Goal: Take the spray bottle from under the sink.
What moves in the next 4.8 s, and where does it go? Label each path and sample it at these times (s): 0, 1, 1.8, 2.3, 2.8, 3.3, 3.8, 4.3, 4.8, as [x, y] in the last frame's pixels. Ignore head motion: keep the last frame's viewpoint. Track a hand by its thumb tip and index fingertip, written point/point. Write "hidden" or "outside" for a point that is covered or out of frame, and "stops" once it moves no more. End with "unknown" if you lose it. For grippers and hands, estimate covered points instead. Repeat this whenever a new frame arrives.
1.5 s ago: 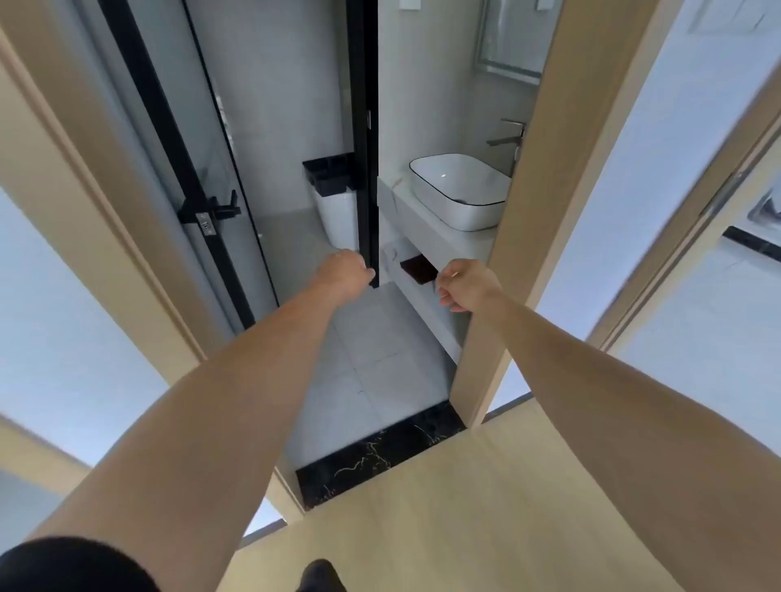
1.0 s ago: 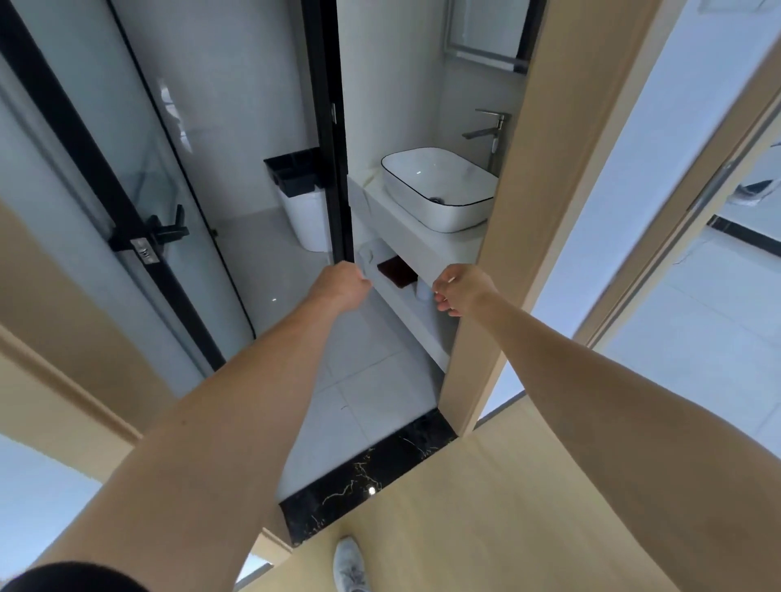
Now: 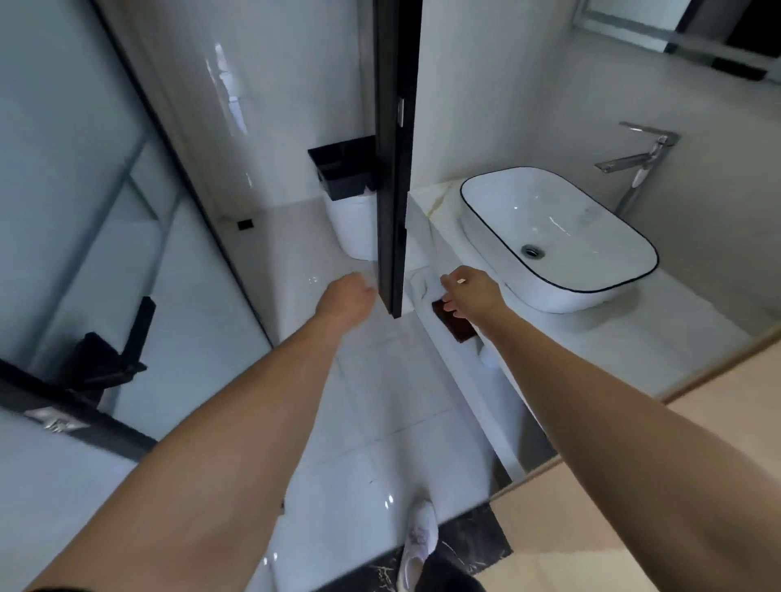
white spray bottle with green trigger: [488, 355] [488, 355] [488, 355] [488, 355] [491, 349] [488, 356] [450, 345] [393, 324] [368, 228]
left hand: [370, 283]/[363, 294] [367, 309]/[365, 315] [420, 328]/[422, 324] [455, 334]/[460, 334] [467, 333]/[476, 337] [462, 329]/[478, 343] [420, 314]/[437, 331] [364, 301]/[379, 318] [345, 237]/[349, 236]
right hand: [442, 277]/[444, 288] [391, 309]/[392, 315] [477, 358]/[479, 360] [492, 356]/[517, 357] [487, 346]/[514, 344] [494, 347]/[511, 353] [457, 338]/[463, 344] [396, 316]/[401, 318] [362, 225]/[373, 225]

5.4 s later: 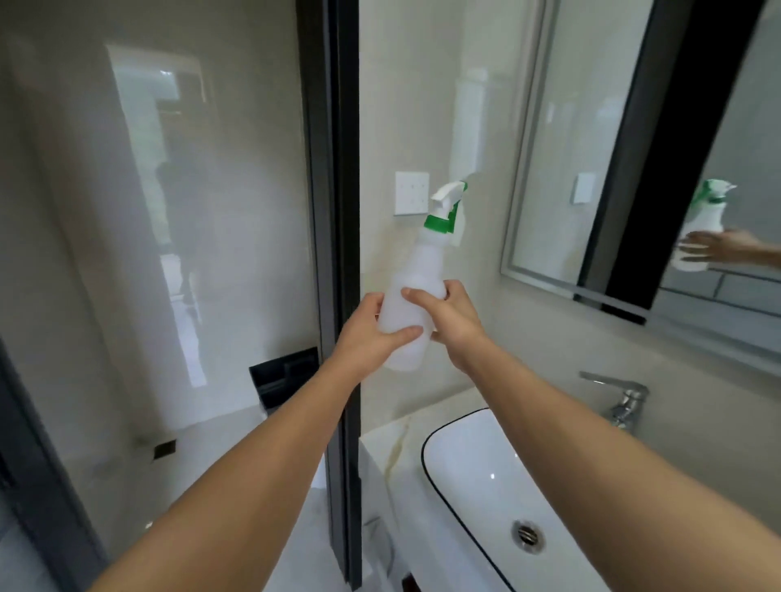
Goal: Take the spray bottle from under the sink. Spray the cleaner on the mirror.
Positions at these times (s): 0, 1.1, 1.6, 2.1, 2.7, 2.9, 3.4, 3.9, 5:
white spray bottle with green trigger: [417, 290] [735, 179] [738, 170] [773, 160] outside outside [725, 203] [636, 197] [617, 251]
left hand: [422, 327]/[397, 298] outside outside outside outside outside [754, 33]/[773, 40] [645, 63]/[651, 58] [649, 112]/[647, 131]
right hand: [404, 287]/[425, 286] [738, 166]/[734, 173] [736, 159]/[743, 156] [729, 177]/outside [778, 161]/outside outside [713, 201]/[698, 199] [628, 208]/[597, 201] [614, 268]/[596, 255]

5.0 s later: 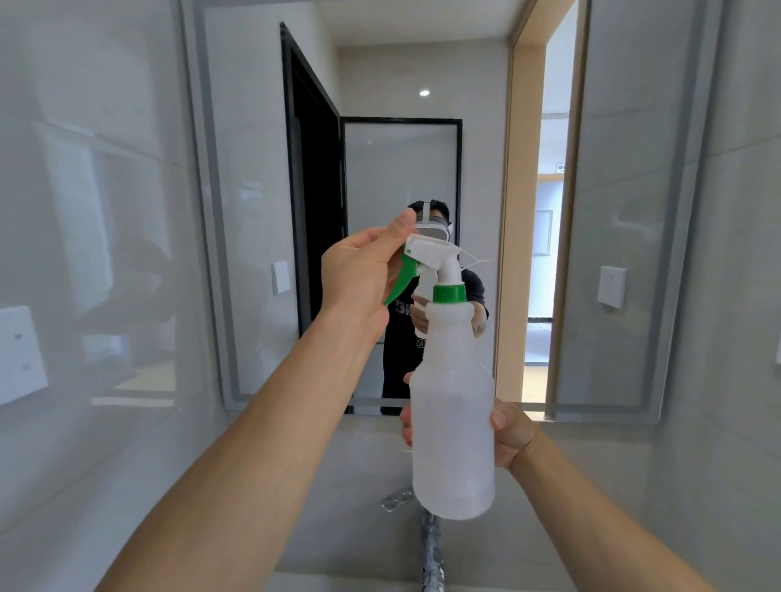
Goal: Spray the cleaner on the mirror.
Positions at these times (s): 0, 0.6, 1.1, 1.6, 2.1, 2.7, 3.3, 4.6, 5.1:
white spray bottle with green trigger: [451, 397] [448, 376] [427, 322] [382, 255] [309, 250] [255, 216] [352, 205] [573, 198] [650, 225]
left hand: [416, 218]/[415, 239] [407, 204]/[411, 222] [441, 212]/[420, 201] [402, 163]/[368, 159] [327, 156]/[303, 150] [262, 143]/[233, 123] [368, 134]/[346, 112] [621, 117]/[608, 81] [702, 147]/[686, 118]
right hand: [449, 416]/[390, 387] [453, 398]/[390, 371] [431, 348]/[400, 321] [364, 282]/[366, 243] [282, 280]/[309, 243] [234, 254]/[256, 215] [332, 239]/[350, 199] [541, 230]/[568, 190] [617, 259]/[644, 217]

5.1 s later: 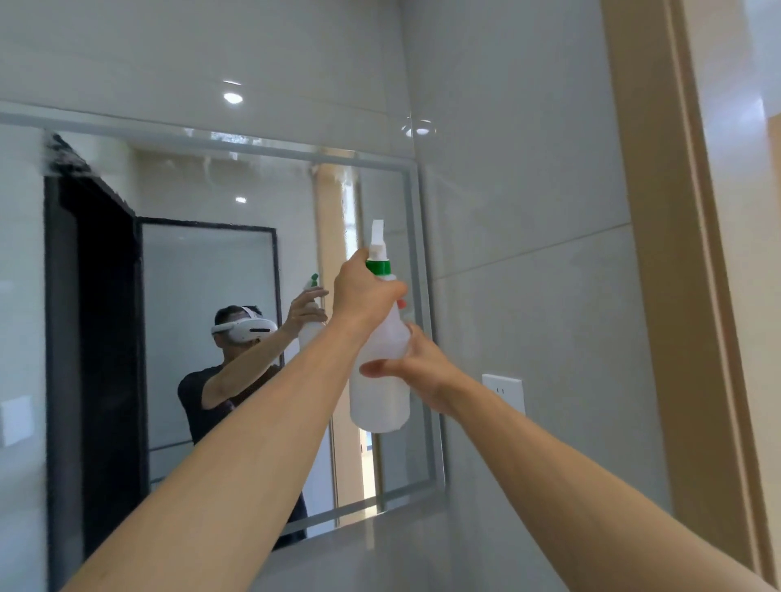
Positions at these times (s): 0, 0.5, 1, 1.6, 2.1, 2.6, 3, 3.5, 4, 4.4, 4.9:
white spray bottle with green trigger: [381, 344] [395, 386] [403, 454] [408, 503] [412, 574] outside outside [329, 582] [269, 465] [244, 433] [140, 444]
left hand: [399, 291]/[387, 271] [414, 338]/[400, 318] [421, 405]/[402, 379] [428, 450]/[408, 419] [425, 515]/[406, 485] [417, 561]/[397, 520] [411, 583]/[393, 549] [344, 523]/[323, 495] [284, 414]/[273, 393] [263, 381]/[249, 357] [165, 376]/[139, 352]
right hand: [359, 374]/[381, 335] [372, 415]/[392, 374] [383, 491]/[401, 442] [388, 540]/[407, 488] outside/[411, 556] outside outside outside/[328, 553] [243, 511]/[274, 442] [219, 479]/[250, 413] [110, 497]/[146, 422]

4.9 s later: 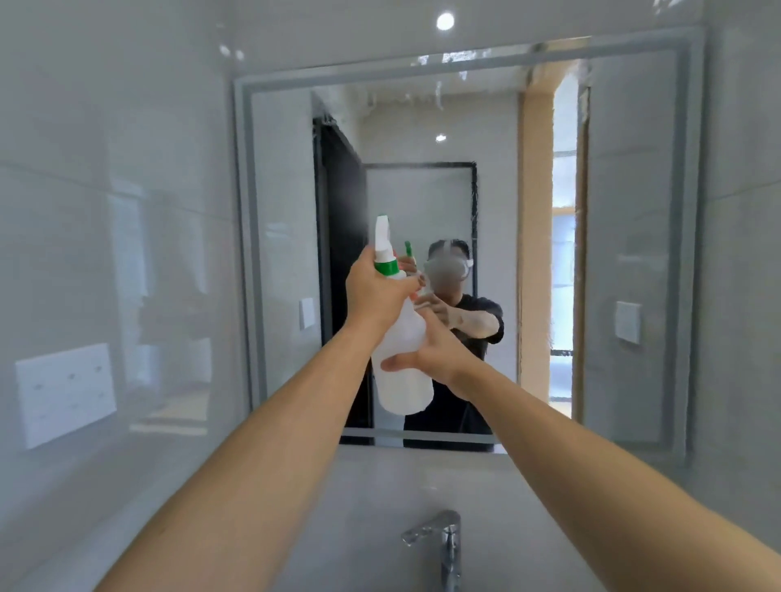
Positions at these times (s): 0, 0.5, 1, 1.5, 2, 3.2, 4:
white spray bottle with green trigger: [399, 334] [337, 353] [327, 396] [367, 441] [411, 467] outside outside
left hand: [415, 284]/[399, 262] [349, 301]/[327, 272] [339, 344]/[316, 313] [377, 390]/[362, 367] [428, 415]/[411, 381] [555, 541]/[532, 499] [253, 521]/[240, 490]
right hand: [383, 367]/[399, 320] [319, 387]/[339, 343] [308, 436]/[328, 382] [348, 480]/[368, 425] [393, 507]/[408, 451] outside/[529, 577] outside/[246, 567]

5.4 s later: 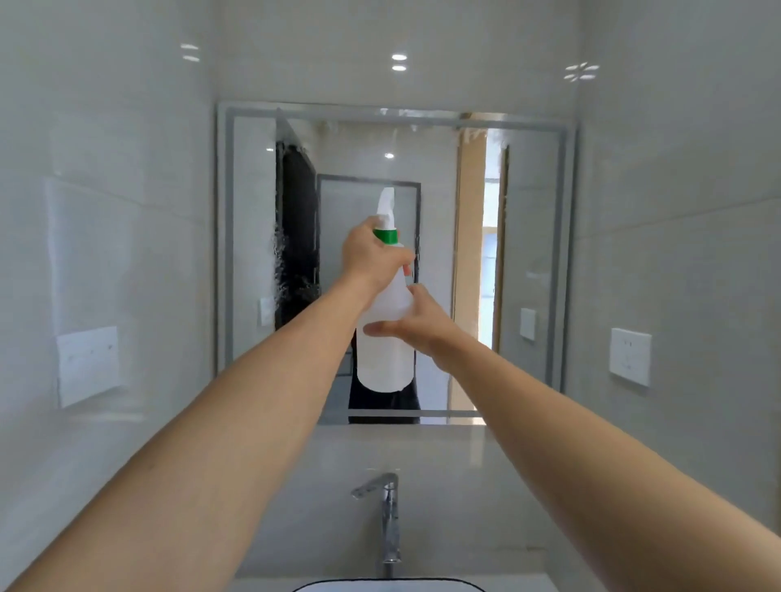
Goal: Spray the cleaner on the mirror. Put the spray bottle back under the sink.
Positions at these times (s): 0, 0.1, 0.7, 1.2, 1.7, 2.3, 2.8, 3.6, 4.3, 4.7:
white spray bottle with green trigger: [387, 306] [402, 314] [473, 425] [390, 480] [291, 469] [334, 438] [416, 440] [612, 591] outside outside
left hand: [407, 263]/[399, 243] [429, 275]/[423, 250] [499, 383]/[492, 360] [414, 426]/[403, 400] [306, 414]/[287, 395] [304, 297]/[314, 316] [357, 311]/[376, 331] [560, 524]/[593, 588] outside outside
right hand: [364, 327]/[394, 293] [382, 330]/[414, 297] [451, 443]/[475, 405] [372, 500]/[395, 442] [258, 497]/[291, 438] [336, 455]/[312, 423] [415, 460]/[404, 420] outside/[615, 566] outside outside

